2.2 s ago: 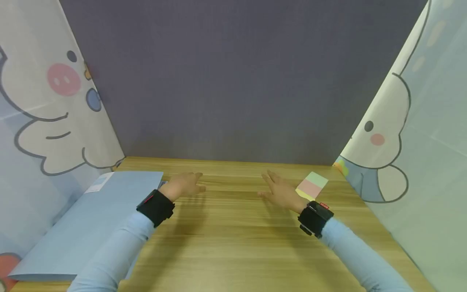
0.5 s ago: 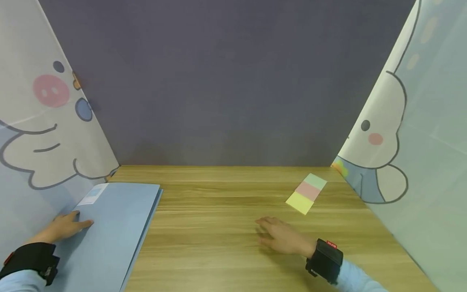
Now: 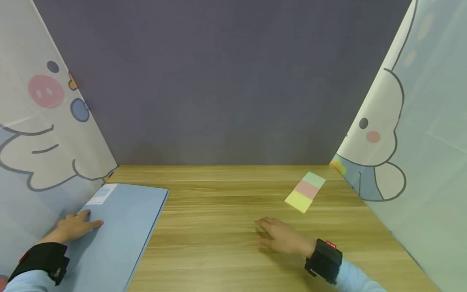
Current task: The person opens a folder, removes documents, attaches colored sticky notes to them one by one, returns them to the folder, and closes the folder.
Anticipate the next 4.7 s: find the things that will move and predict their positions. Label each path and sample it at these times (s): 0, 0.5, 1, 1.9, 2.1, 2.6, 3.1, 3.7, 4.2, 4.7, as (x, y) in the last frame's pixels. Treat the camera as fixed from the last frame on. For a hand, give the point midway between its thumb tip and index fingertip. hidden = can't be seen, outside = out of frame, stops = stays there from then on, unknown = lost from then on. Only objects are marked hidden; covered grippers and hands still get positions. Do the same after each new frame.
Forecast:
light blue folder: hidden hidden (170, 226) (182, 227) (188, 227) (210, 224) (227, 226) (239, 226) stops
right hand: (257, 235) (253, 237) (240, 235) (208, 246) (215, 243) (240, 237) (259, 237) (271, 238) (271, 234) (270, 223)

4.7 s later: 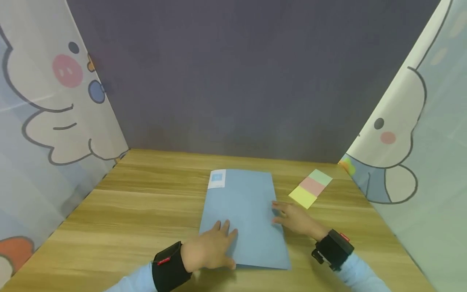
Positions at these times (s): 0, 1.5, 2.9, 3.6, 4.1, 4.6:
light blue folder: (244, 216) (235, 203) (204, 214) stops
left hand: (236, 255) (228, 234) (102, 223) unknown

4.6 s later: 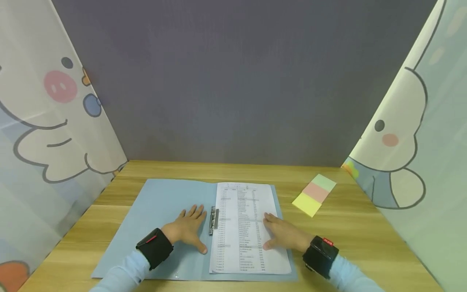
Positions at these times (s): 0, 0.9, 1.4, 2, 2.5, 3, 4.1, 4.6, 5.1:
right hand: (264, 238) (272, 211) (274, 215) (273, 226) stops

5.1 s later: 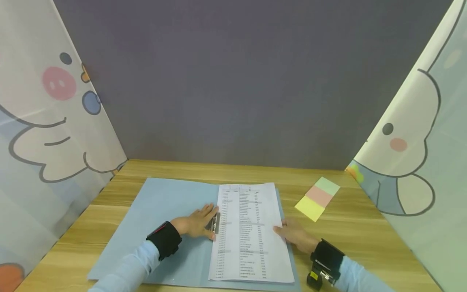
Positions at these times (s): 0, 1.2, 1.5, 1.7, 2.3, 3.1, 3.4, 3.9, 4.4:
light blue folder: (208, 230) (206, 230) (206, 229) (206, 229) (205, 229) (205, 229) (205, 227) (206, 225) (200, 221)
left hand: (215, 226) (206, 222) (212, 210) (213, 205) (214, 205) (201, 223) (199, 251) (209, 257) (199, 254)

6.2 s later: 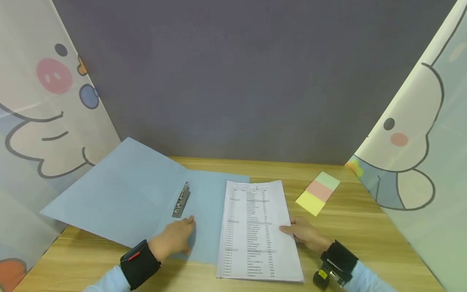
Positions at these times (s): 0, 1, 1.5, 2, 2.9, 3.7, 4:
light blue folder: (172, 211) (145, 192) (140, 188) (133, 185) stops
left hand: (188, 245) (156, 222) (150, 216) (144, 210) (169, 210) (230, 241) (230, 242)
right hand: (280, 232) (280, 232) (280, 232) (280, 232) (278, 231) (288, 220) (280, 228)

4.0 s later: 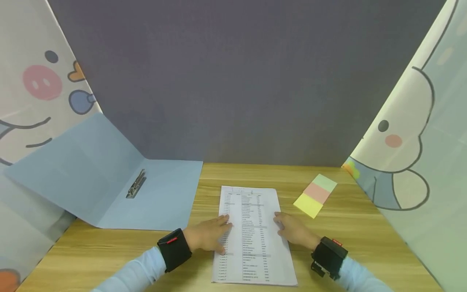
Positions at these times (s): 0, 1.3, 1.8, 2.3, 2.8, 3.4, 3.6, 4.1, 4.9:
yellow sticky note pad: (308, 205) (308, 205) (306, 203) (303, 207) (306, 205) (294, 199) (275, 195) (242, 218) (240, 228)
left hand: (227, 245) (225, 248) (232, 248) (235, 254) (235, 255) (238, 232) (242, 218) (240, 207) (243, 209)
right hand: (277, 231) (286, 212) (308, 211) (307, 212) (305, 218) (303, 210) (285, 208) (248, 230) (237, 245)

